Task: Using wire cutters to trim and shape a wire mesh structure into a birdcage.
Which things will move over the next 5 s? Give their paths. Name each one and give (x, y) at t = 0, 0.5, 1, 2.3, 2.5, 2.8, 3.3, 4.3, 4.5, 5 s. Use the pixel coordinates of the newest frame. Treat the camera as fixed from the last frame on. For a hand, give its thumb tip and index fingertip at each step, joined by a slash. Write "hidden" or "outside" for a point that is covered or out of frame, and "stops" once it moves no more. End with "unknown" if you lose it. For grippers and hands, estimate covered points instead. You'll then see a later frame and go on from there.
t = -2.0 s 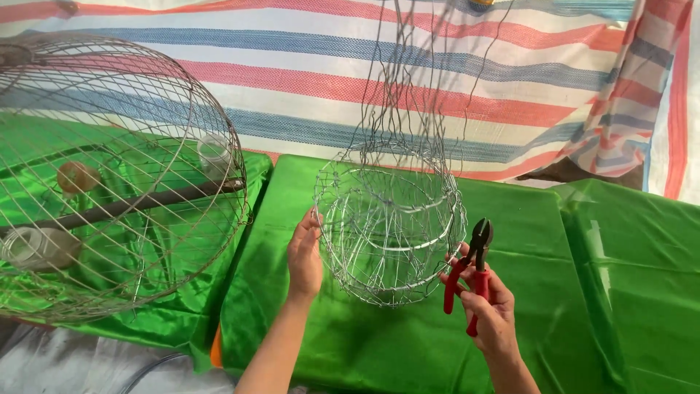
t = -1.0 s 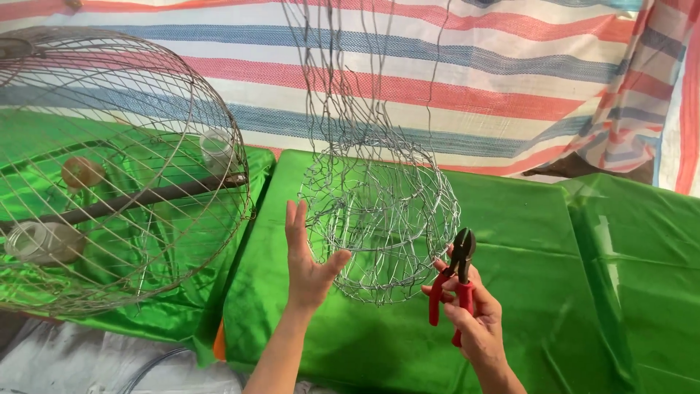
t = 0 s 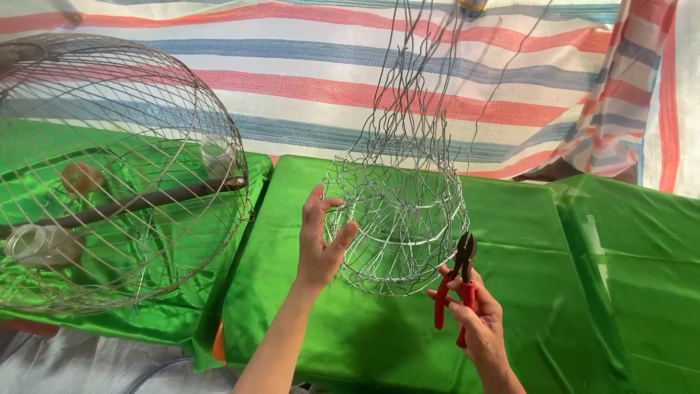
red-handled wire cutters: (458, 280) (460, 300) (483, 316) (427, 307) (426, 308) (428, 310) (421, 310) (433, 299) (434, 298) (433, 305)
left hand: (353, 225)/(344, 205) (374, 254)/(342, 216) (407, 282)/(394, 250) (394, 267)/(396, 255) (395, 267)/(397, 255) (398, 266)/(398, 256) (398, 268)/(398, 257) (399, 268)/(396, 261) (395, 266)/(394, 263) (401, 268)/(397, 261)
right hand: (453, 302)/(446, 287) (455, 320)/(447, 307) (478, 348)/(466, 329) (429, 350)/(425, 326) (429, 348)/(425, 333) (426, 351)/(425, 333) (416, 346)/(422, 356) (430, 329)/(448, 332) (434, 327)/(450, 330) (435, 333)/(423, 319)

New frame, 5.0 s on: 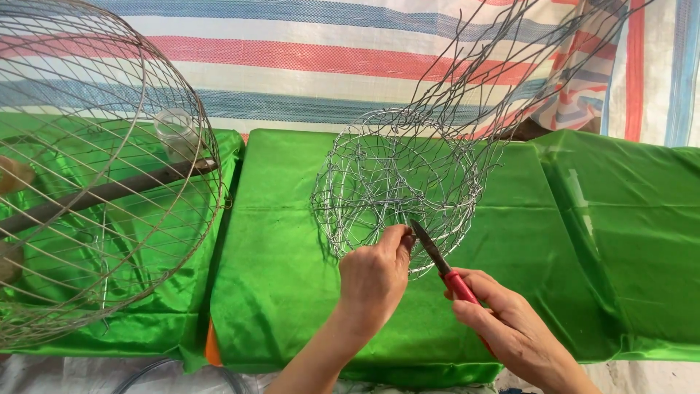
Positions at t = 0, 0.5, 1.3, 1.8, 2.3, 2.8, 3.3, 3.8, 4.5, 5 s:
red-handled wire cutters: (448, 274) (454, 272) (467, 259) (472, 252) (467, 262) (470, 257) (478, 255) (470, 266) (481, 254) (486, 288)
left hand: (410, 239)/(405, 232) (412, 240)/(406, 232) (415, 239)/(411, 236) (416, 239)/(410, 239) (419, 240)/(414, 235) (419, 240)/(415, 236) (419, 239)/(412, 245) (423, 239)/(417, 239) (416, 238)/(411, 242) (422, 238)/(415, 238)
right hand: (456, 303)/(438, 289) (460, 303)/(454, 284) (485, 297)/(473, 236) (496, 272)/(477, 228) (492, 299)/(460, 239) (489, 288)/(469, 239) (503, 267)/(478, 231) (491, 302)/(462, 248) (496, 269)/(478, 231) (518, 328)/(467, 273)

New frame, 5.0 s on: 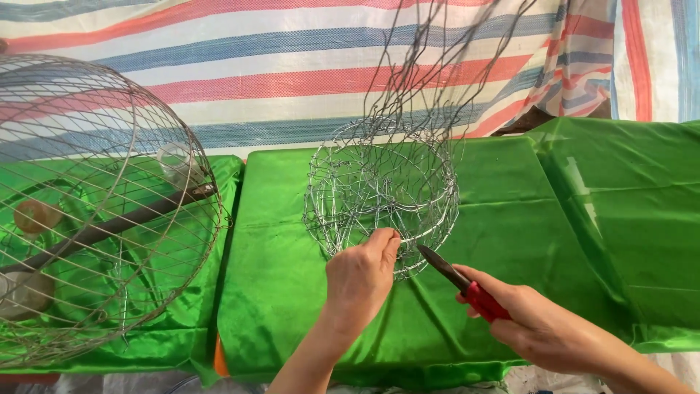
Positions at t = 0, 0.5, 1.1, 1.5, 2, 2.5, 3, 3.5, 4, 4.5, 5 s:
red-handled wire cutters: (466, 286) (484, 323) (499, 348) (507, 349) (508, 315) (481, 295) (481, 262) (477, 268) (508, 218) (474, 194) (467, 222)
left hand: (398, 241)/(393, 242) (368, 278)/(338, 257) (391, 285)/(329, 253) (378, 277)/(325, 250) (372, 272)/(321, 248) (371, 265)/(322, 247) (373, 255)/(325, 242) (370, 262)/(317, 239) (359, 258)/(317, 239) (358, 256)/(314, 236) (327, 237)/(300, 197)
right hand: (500, 324)/(448, 272) (497, 363)/(469, 311) (507, 391)/(485, 336) (515, 392)/(494, 335) (514, 355)/(494, 303) (501, 330)/(467, 289) (481, 255)/(469, 258) (492, 264)/(467, 260) (507, 241)/(499, 202) (477, 216)/(467, 181) (471, 256)/(456, 209)

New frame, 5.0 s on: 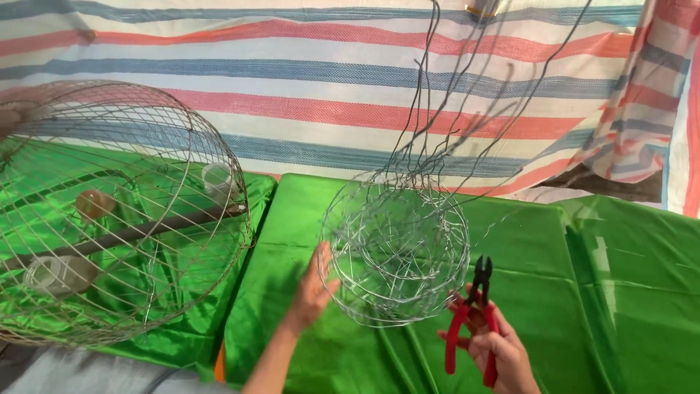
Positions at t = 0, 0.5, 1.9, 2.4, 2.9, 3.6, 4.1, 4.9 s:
unfinished silver wire cage: (395, 248) (388, 252) (387, 254) (386, 254) (370, 241) (377, 250) (372, 229) (372, 232)
red-handled wire cutters: (475, 309) (452, 331) (465, 298) (489, 304) (487, 313) (487, 325) (468, 327) (459, 326)
left hand: (338, 283)/(321, 240) (325, 269)/(301, 228) (393, 310)/(361, 274) (384, 303)/(363, 291) (333, 249)/(322, 251) (314, 232)/(313, 236) (319, 217)/(315, 221) (330, 291)/(321, 283)
right hand: (472, 345)/(467, 291) (455, 371)/(442, 313) (467, 334)/(457, 279) (486, 330)/(481, 286) (492, 337)/(493, 297) (488, 343)/(485, 308) (473, 357)/(459, 311) (463, 359)/(449, 304)

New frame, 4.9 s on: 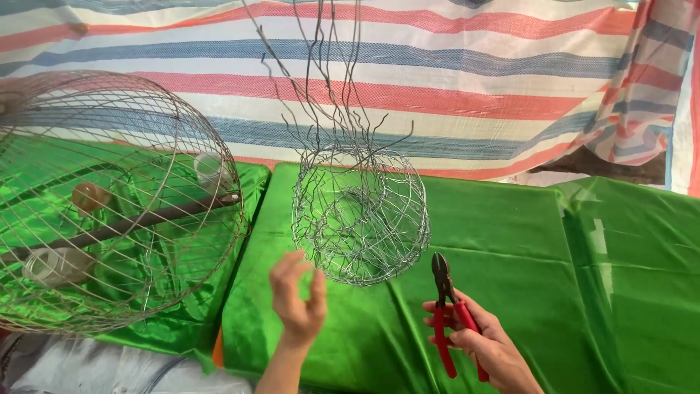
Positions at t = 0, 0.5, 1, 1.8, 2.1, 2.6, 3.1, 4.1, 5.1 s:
red-handled wire cutters: (450, 305) (421, 293) (426, 288) (397, 309) (393, 309) (392, 315) (398, 316) (457, 304) (426, 323)
left hand: (318, 273)/(309, 265) (353, 279)/(342, 265) (341, 269)/(330, 250) (352, 281)/(349, 269) (346, 284)/(341, 270) (358, 283)/(349, 262) (356, 280)/(354, 275) (366, 284)/(354, 270) (376, 308)/(351, 265)
right hand: (453, 337)/(440, 285) (434, 325)/(409, 282) (435, 317)/(416, 273) (413, 337)/(391, 293) (406, 336)/(387, 292) (406, 340)/(386, 294) (408, 339)/(389, 296) (458, 322)/(453, 286) (382, 243)/(384, 219)

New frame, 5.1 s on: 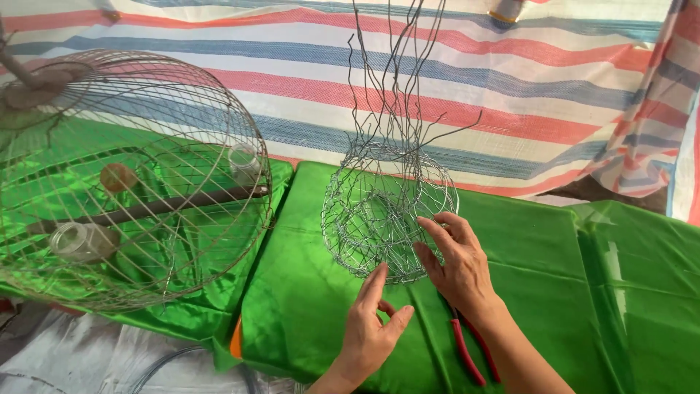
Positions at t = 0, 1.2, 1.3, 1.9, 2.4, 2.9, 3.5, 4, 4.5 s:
unfinished silver wire cage: (390, 213) (380, 223) stops
left hand: (409, 307)/(384, 264) (375, 273)/(373, 263) (375, 273)/(375, 271) (378, 284)/(375, 261) (372, 290)/(378, 269) (376, 280)/(376, 266) (381, 284)/(375, 274) (385, 288)/(372, 291) (382, 288)/(373, 289)
right hand: (418, 244)/(422, 221) (381, 250)/(404, 245) (380, 250)/(403, 245) (375, 253)/(401, 250) stops

